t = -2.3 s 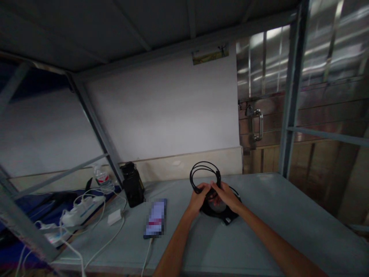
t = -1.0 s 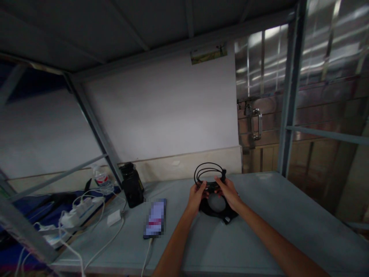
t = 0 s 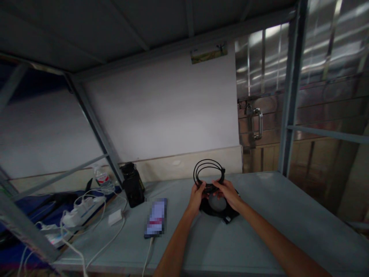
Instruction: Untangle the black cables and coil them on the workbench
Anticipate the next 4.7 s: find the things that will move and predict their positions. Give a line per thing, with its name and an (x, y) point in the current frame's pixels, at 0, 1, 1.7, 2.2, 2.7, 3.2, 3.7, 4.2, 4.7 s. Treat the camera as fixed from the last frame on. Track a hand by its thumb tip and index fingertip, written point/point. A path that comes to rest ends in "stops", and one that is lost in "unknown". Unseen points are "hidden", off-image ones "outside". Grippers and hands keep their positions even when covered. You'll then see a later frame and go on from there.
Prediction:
thin black coiled cable: (209, 176) (208, 175) (208, 176) (208, 177) (212, 180) (214, 184) (212, 187) stops
left hand: (207, 182)/(206, 185) (206, 182)/(205, 185) (206, 182)/(205, 185) (205, 181)/(204, 184) (208, 185)/(206, 187) (212, 187)/(210, 190) (207, 187)/(203, 181) (207, 191)/(203, 179) (206, 193)/(203, 180)
right hand: (212, 181)/(213, 184) (211, 181)/(213, 186) (211, 181)/(212, 186) (210, 181)/(213, 189) (219, 175)/(220, 178) (222, 180)/(222, 180) (222, 182)/(221, 183) (223, 184)/(220, 179) (222, 184)/(219, 179)

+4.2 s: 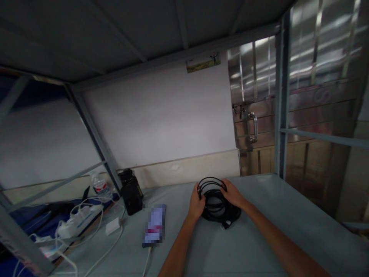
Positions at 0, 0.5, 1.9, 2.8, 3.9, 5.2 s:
thin black coiled cable: (212, 192) (212, 194) (213, 193) (213, 193) (213, 194) (219, 193)
right hand: (222, 188)/(219, 183) (220, 188)/(218, 183) (219, 188)/(218, 183) (220, 188)/(218, 183) (204, 222)/(208, 209) (208, 217)/(213, 203)

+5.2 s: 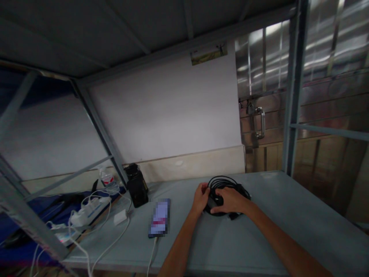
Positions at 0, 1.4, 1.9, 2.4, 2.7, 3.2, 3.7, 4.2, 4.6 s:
thin black coiled cable: (223, 189) (231, 186) stops
thick black coiled cable: (227, 199) (233, 196) stops
left hand: (210, 188)/(209, 185) (211, 186)/(210, 187) (214, 191)/(215, 192) (214, 193)/(216, 194) (214, 194)/(217, 196) stops
right hand: (212, 211)/(217, 199) (219, 193)/(225, 190) (218, 186)/(222, 182) (216, 190)/(220, 186) (216, 191)/(220, 189) (216, 193)/(219, 190) stops

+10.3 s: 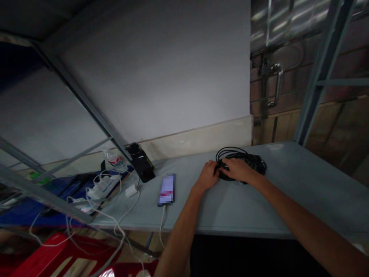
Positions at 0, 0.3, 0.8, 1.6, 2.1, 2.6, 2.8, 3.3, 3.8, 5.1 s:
thin black coiled cable: (232, 159) (232, 159) (232, 159) (232, 159) (232, 160) (233, 157) (234, 154) (234, 143) (218, 156) (221, 159)
thick black coiled cable: (240, 167) (240, 167) (240, 167) (240, 167) (240, 167) (240, 167) (240, 167) (240, 168) hidden (256, 166)
left hand: (218, 171)/(221, 169) (218, 170)/(221, 169) (218, 171)/(221, 170) (219, 171)/(222, 170) (218, 171)/(222, 170) (219, 170)/(222, 168) (222, 171)/(223, 166) (231, 182)/(223, 167) unknown
right hand: (221, 169)/(223, 164) (221, 169)/(223, 163) (222, 169)/(223, 163) (222, 169)/(224, 165) (222, 168)/(224, 164) (219, 162)/(225, 159) (221, 155)/(227, 154) (228, 149)/(231, 152) (216, 166)/(217, 167) (213, 163)/(214, 165)

